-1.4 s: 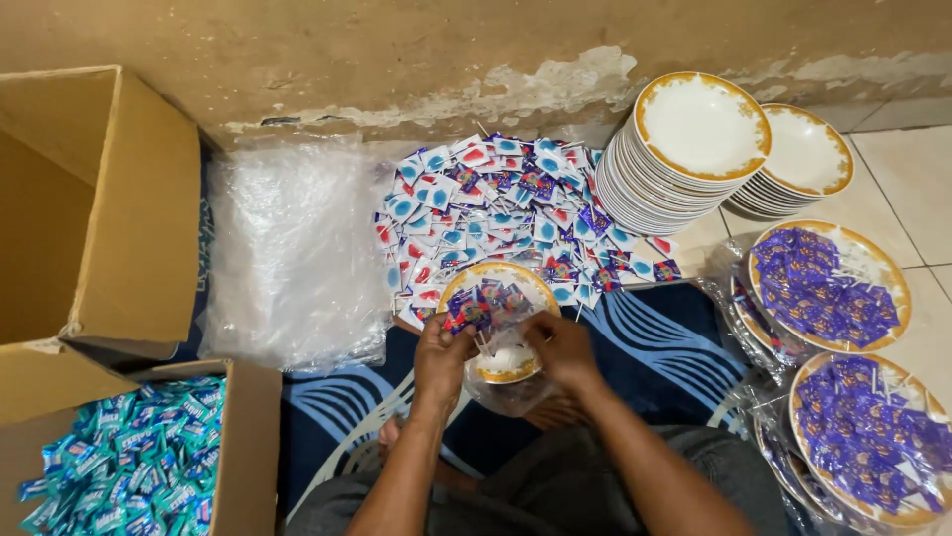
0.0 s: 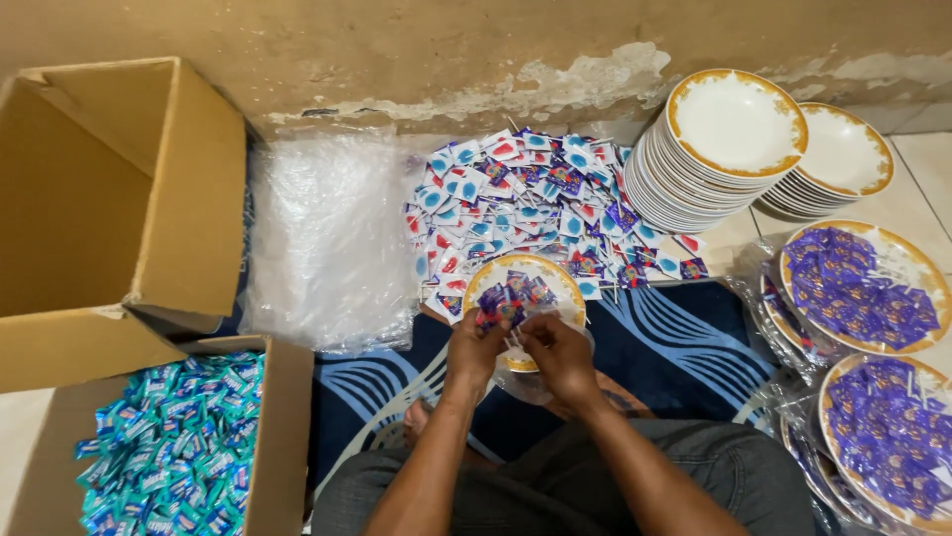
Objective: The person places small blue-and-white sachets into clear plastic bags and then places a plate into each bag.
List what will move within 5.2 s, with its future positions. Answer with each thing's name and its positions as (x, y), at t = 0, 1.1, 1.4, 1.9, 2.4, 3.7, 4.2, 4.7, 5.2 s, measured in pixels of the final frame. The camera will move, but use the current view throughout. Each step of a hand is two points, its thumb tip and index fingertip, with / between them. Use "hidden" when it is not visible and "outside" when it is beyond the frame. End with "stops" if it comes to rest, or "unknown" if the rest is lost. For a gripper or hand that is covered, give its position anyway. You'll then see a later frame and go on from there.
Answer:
purple wrapped lollipop: hidden (617, 291) (535, 302) hidden hidden hidden hidden hidden hidden
purple wrapped lollipop: hidden (646, 363) (646, 363) (651, 343) (655, 328) (520, 328) hidden hidden hidden
left hand: (508, 320)/(498, 307) (507, 318)/(503, 306) (505, 325)/(500, 312) (506, 318)/(500, 306) (504, 318)/(498, 305) (509, 319)/(504, 312) (519, 326)/(505, 311) (525, 334)/(507, 313) (518, 332)/(509, 321)
right hand: (522, 338)/(524, 328) (630, 304)/(625, 305) (526, 326)/(531, 328) (601, 314)/(602, 311) (650, 336)/(658, 331) (514, 360)/(525, 351) (526, 356)/(526, 353) (527, 344)/(526, 346) (519, 341)/(519, 350)

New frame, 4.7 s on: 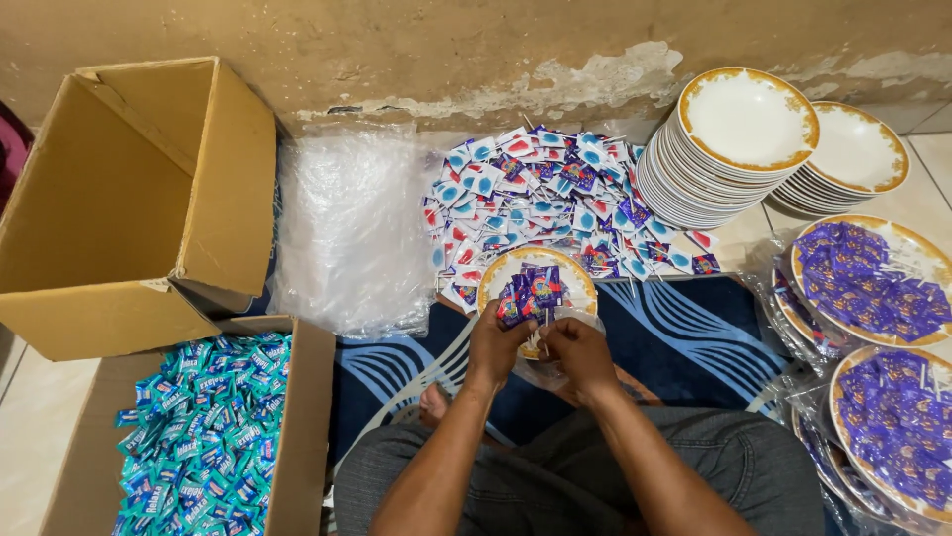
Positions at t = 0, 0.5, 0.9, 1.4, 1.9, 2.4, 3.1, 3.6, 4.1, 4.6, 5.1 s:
clear plastic bag with gold-rimmed plate: (553, 320) (553, 320) (553, 320) (553, 320) (548, 326) (545, 324) (546, 326) (545, 317) (547, 305) (554, 307) (548, 300)
bunch of wrapped lollipops: (528, 299) (530, 303) (534, 302) (547, 313) (593, 363) (547, 336) (546, 338) (542, 325) (541, 294) stops
left hand: (539, 320)/(522, 301) (532, 319)/(524, 309) (532, 318)/(525, 312) (547, 322)/(537, 314) (531, 330)/(509, 318) (514, 336)/(507, 332) (515, 333)/(508, 332) (515, 331)/(509, 331) (515, 334)/(508, 334) (523, 313)/(503, 319) (532, 317)/(512, 312)
right hand: (542, 332)/(540, 334) (533, 328)/(533, 337) (534, 330)/(530, 342) (551, 334)/(549, 345) (596, 385)/(596, 392) (540, 350)/(543, 354) (567, 381)/(572, 388) (539, 371)/(529, 361) (537, 359)/(531, 341) (631, 280)/(632, 269) (625, 279)/(619, 256)

